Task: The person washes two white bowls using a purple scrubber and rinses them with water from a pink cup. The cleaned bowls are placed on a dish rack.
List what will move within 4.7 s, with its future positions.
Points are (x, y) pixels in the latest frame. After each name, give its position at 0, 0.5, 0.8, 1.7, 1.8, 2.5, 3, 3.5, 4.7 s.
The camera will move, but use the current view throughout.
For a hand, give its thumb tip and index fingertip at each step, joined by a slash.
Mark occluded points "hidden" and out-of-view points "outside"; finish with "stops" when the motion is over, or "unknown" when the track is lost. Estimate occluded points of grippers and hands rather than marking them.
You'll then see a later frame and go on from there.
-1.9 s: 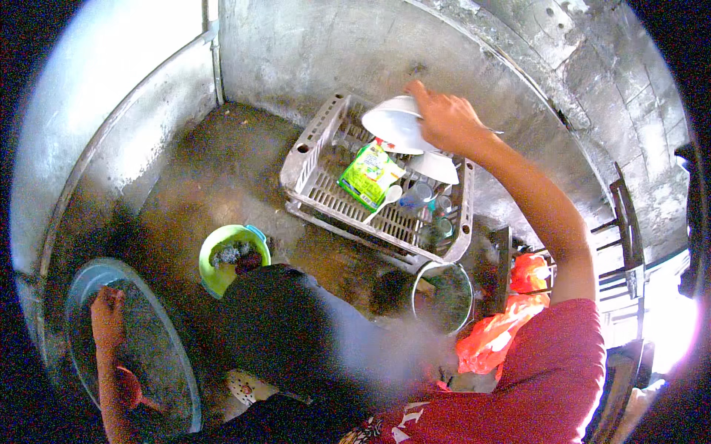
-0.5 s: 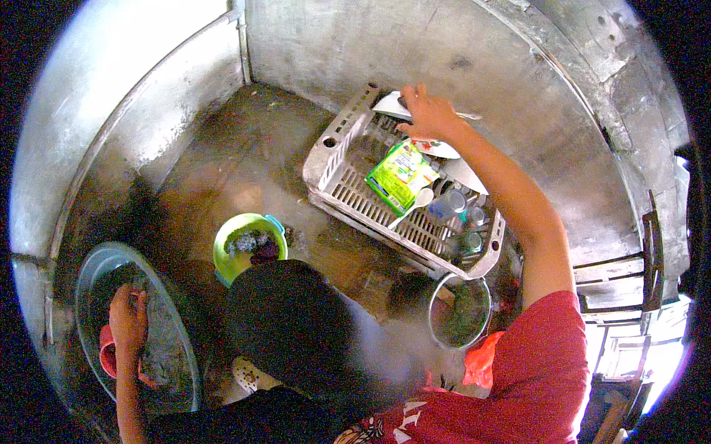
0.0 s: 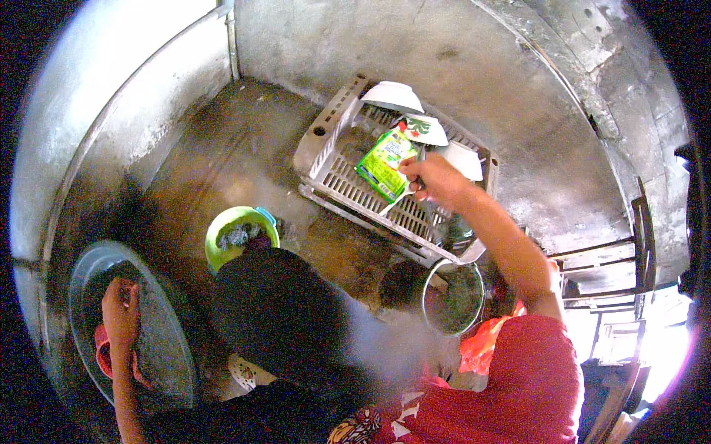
metal spoons: (421, 172) (351, 169) (331, 168) (248, 171) (218, 169) (63, 311) (79, 312) (95, 302) hidden
clear plastic cup with blue logo: (437, 191) (437, 191) (437, 191) (443, 154) (397, 123) (68, 301) (85, 302) (77, 299) (69, 309)
left hand: (133, 284)/(130, 284) (340, 213)/(328, 158) (326, 182)/(319, 184) (249, 155)/(268, 166) (220, 156)/(238, 161) (52, 293)/(63, 284) (74, 307)/(78, 298) (60, 300)/(65, 283) (56, 297)/(61, 291)
right hand: (401, 167)/(401, 169) (377, 128)/(362, 138) (361, 141)/(336, 148) (440, 151)/(460, 136) (411, 135)/(419, 123) (73, 314)/(70, 284) (77, 313)/(68, 292) (54, 304)/(65, 299) (427, 178)/(436, 173)

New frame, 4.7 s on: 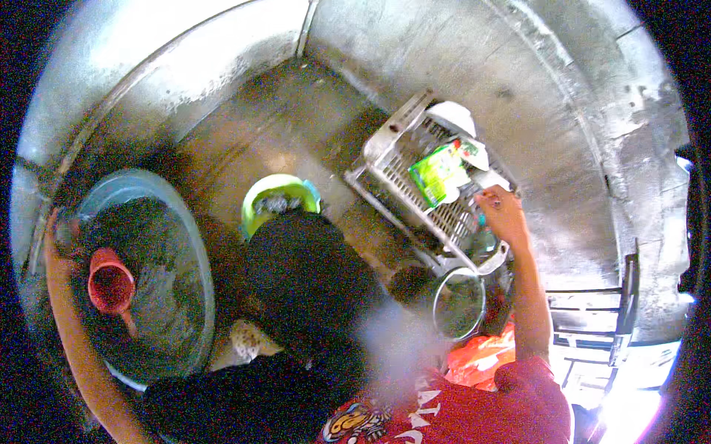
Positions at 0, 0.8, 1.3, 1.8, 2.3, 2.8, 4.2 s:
metal spoons: hidden (132, 296) (147, 244) (135, 267) (89, 257) (77, 232) (71, 229)
clear plastic cup with blue logo: (68, 231) (110, 261) (140, 235) (102, 246) (85, 254) (59, 226) (56, 223)
left hand: (57, 213)/(64, 209) (87, 239)/(108, 237) (118, 216)/(147, 206) (80, 225)/(102, 205) (65, 247)/(86, 234) (38, 229)/(57, 202) (30, 226)/(49, 206)
right hand: (476, 196)/(482, 194) (124, 227)/(148, 200) (89, 240)/(121, 255) (110, 273)/(77, 224) (52, 244)/(59, 237) unknown

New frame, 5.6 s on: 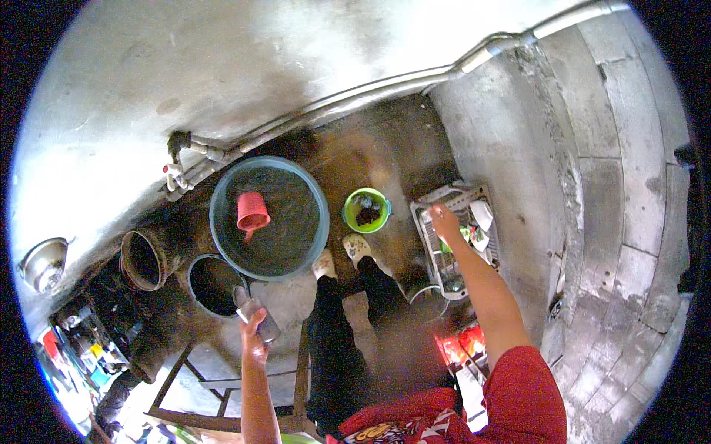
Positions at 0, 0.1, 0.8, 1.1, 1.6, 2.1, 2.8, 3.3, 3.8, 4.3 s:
metal spoons: (244, 304) (250, 302) (305, 328) (329, 327) (379, 334) (402, 339) (418, 305) (417, 295) (423, 288) (442, 275)
clear plastic cup with blue logo: (260, 321) (265, 321) (307, 358) (325, 348) (376, 346) (403, 357) (422, 323) (420, 311) (424, 303) (439, 294)
clear glass with teal print: hidden hidden (464, 274) (464, 274) (464, 274) (464, 274) (465, 272) (463, 273) (466, 277) (499, 306)
clear greenish glass: hidden hidden (454, 283) (454, 283) (454, 283) (454, 283) (459, 279) (458, 282) (452, 286) (483, 325)
left hand: (261, 310)/(259, 306) (266, 312)/(265, 307) (305, 365)/(323, 329) (333, 342)/(345, 318) (384, 335)/(386, 330) (410, 354)/(400, 342) (430, 325)/(414, 310) (428, 311)/(412, 300) (432, 301)/(420, 295) (451, 288)/(437, 286)
right hand: (430, 221)/(434, 212) (436, 243)/(441, 234) (433, 350)/(431, 348) (434, 360)/(437, 361) (433, 332)/(450, 320) (447, 278)/(462, 284) (456, 270)/(463, 277) (460, 272)/(458, 279) (468, 284)/(459, 284) (495, 312)/(489, 306)

